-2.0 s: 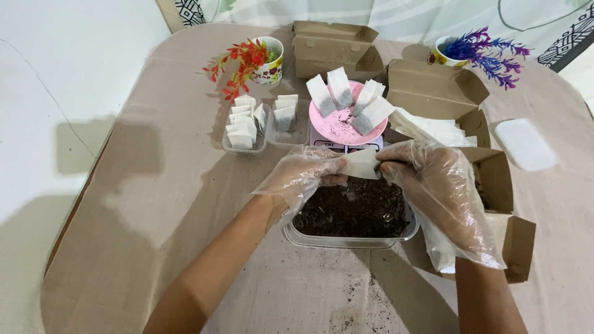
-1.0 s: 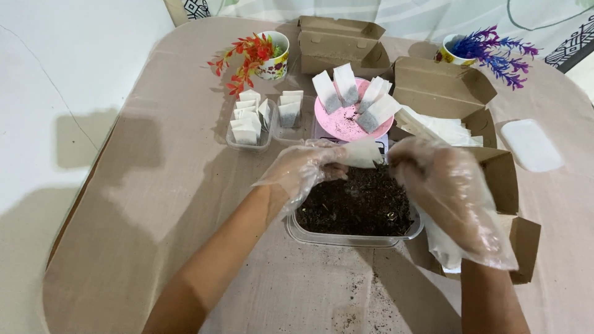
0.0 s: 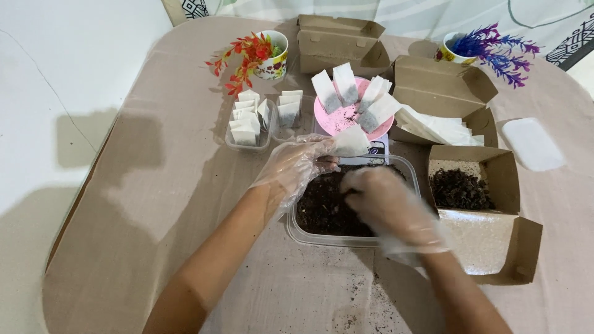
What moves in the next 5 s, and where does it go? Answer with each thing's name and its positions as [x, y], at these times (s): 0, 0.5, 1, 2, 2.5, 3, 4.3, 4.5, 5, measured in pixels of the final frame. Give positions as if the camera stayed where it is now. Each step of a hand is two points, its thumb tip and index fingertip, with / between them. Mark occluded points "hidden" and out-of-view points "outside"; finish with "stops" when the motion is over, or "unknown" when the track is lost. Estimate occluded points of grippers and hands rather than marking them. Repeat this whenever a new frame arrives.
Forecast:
white filled tea bag: [351, 143] [364, 159] [366, 161] [376, 153] [388, 147] [376, 148] [366, 171] [369, 169] [370, 147]
left hand: [334, 140]/[330, 141] [347, 153]/[353, 155] [350, 157]/[352, 156] [353, 152]/[364, 150] [353, 159]/[357, 152] [358, 164]/[364, 152] [367, 169]/[371, 146] [359, 182]/[372, 170] [357, 153]/[362, 155]
right hand: [349, 199]/[342, 195] [388, 167]/[384, 156] [396, 167]/[387, 156] [376, 175]/[374, 154] [372, 154]/[379, 136] [386, 147]/[389, 143] [386, 161]/[378, 164] [378, 161]/[373, 158] [366, 159]/[370, 154]

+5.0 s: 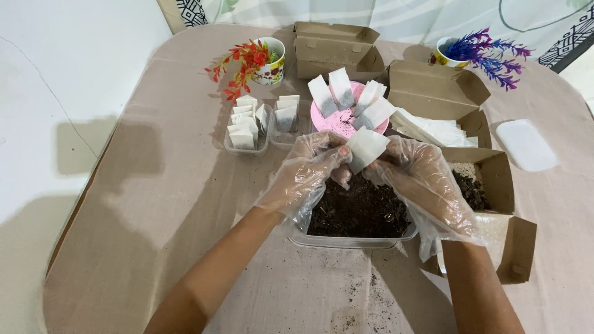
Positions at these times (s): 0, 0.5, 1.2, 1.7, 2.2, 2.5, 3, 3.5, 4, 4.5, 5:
white filled tea bag: [365, 149] [377, 140] [381, 140] [371, 144] [380, 134] [367, 139] [371, 157] [343, 106] [320, 110] stops
left hand: [352, 155]/[358, 157] [355, 157]/[350, 143] [365, 158]/[353, 151] [374, 160]/[363, 146] [364, 156]/[358, 128] [354, 152]/[355, 153] [362, 176]/[362, 164] [342, 151]/[338, 159] [334, 153]/[333, 155] [326, 152]/[330, 166] [334, 143]/[344, 161]
right hand: [361, 161]/[365, 156] [369, 145]/[375, 136] [366, 135]/[374, 133] [369, 136]/[369, 131] [358, 147]/[371, 128] [366, 151]/[379, 133] [375, 153]/[380, 141] [346, 105]/[340, 98] [323, 96]/[316, 88] [362, 174]/[339, 174] [388, 101]/[385, 86]

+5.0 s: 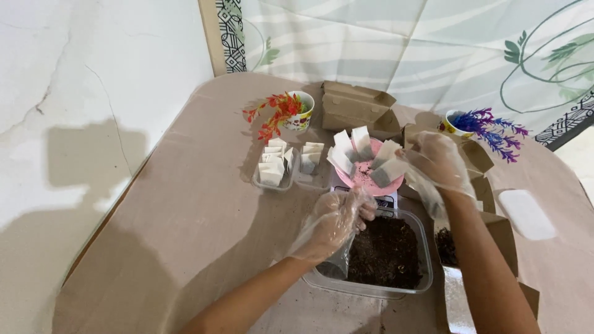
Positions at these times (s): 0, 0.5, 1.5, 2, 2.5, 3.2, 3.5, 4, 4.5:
white filled tea bag: [386, 153] [387, 145] [379, 198] [387, 193] [382, 198] [375, 208] [376, 206] [381, 208] [384, 207]
left hand: [362, 193]/[369, 210] [374, 206]/[369, 197] [385, 199]/[370, 197] [388, 211]/[386, 198] [392, 210]/[384, 199] [331, 185]/[364, 182] [320, 180]/[364, 189] [373, 196]/[377, 185] [385, 200]/[378, 192]
right hand: [407, 161]/[405, 147] [401, 140]/[396, 134] [381, 199]/[381, 197] [396, 202]/[389, 196] [383, 193]/[392, 184] [379, 191]/[381, 188] [387, 193]/[388, 186] [372, 199]/[375, 194] [383, 194]/[384, 192]

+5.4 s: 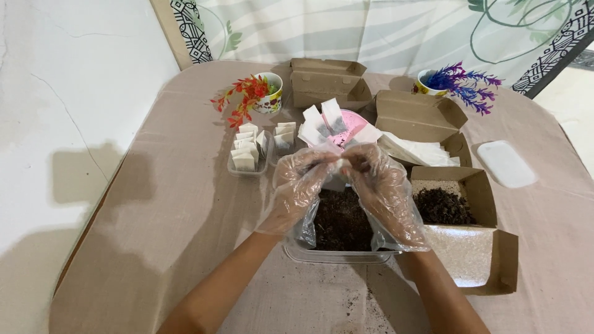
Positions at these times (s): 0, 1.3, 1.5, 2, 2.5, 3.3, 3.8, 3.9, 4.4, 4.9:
white filled tea bag: [338, 175] [339, 183] [340, 182] [350, 165] [271, 136] [257, 129] hidden hidden hidden hidden
left hand: [340, 161]/[340, 157] [348, 173]/[342, 167] [349, 173]/[342, 167] [352, 183]/[352, 175] [257, 131]/[255, 125] [273, 138]/[257, 127] [257, 145]/[250, 141] [258, 143]/[250, 140] [257, 137]/[254, 137] [286, 134]/[288, 135]
right hand: [343, 165]/[343, 155] [349, 172]/[344, 169] [343, 177]/[341, 172] [346, 174]/[344, 173] [283, 140]/[275, 137] [267, 131]/[272, 130] [259, 138]/[264, 143] [259, 137]/[264, 142] [267, 127]/[263, 124] [369, 139]/[385, 130]

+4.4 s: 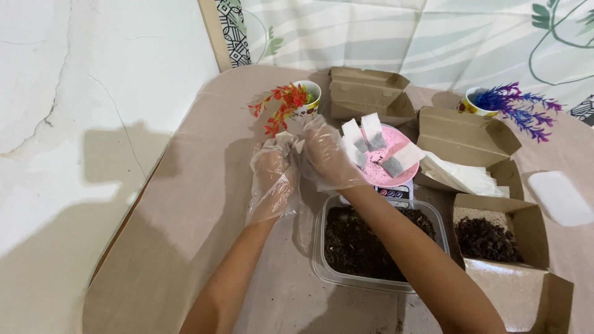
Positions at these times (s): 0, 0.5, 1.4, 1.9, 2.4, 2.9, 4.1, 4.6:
white filled tea bag: [402, 160] [402, 160] [407, 156] [403, 150] [407, 153] [399, 190] [392, 193] [392, 199]
pink bowl: [384, 156] [384, 156] [384, 156] [386, 147] [395, 149] stops
left hand: [294, 149]/[290, 148] [328, 151]/[328, 152] [369, 174]/[363, 166] [359, 175]/[357, 169] [379, 179]/[370, 159] [393, 202]/[391, 188] [353, 178]/[373, 162] [372, 187]/[376, 179]
right hand: [305, 140]/[301, 137] [409, 159]/[427, 151] [423, 145]/[426, 142] [419, 143]/[420, 139] [414, 145]/[415, 142] [409, 181]/[404, 182] [390, 178]/[391, 175] [390, 179]/[392, 171]

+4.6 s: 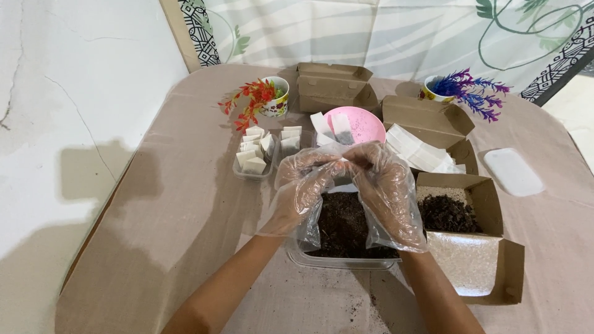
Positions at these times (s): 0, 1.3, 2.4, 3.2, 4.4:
left hand: [331, 169]/[335, 162] [353, 169]/[346, 160] [338, 164]/[337, 155] [319, 190]/[328, 165] [245, 152]/[245, 158]
right hand: [344, 160]/[346, 153] [346, 158]/[345, 157] [350, 163]/[349, 162] [344, 175]/[343, 171] [264, 150]/[265, 150]

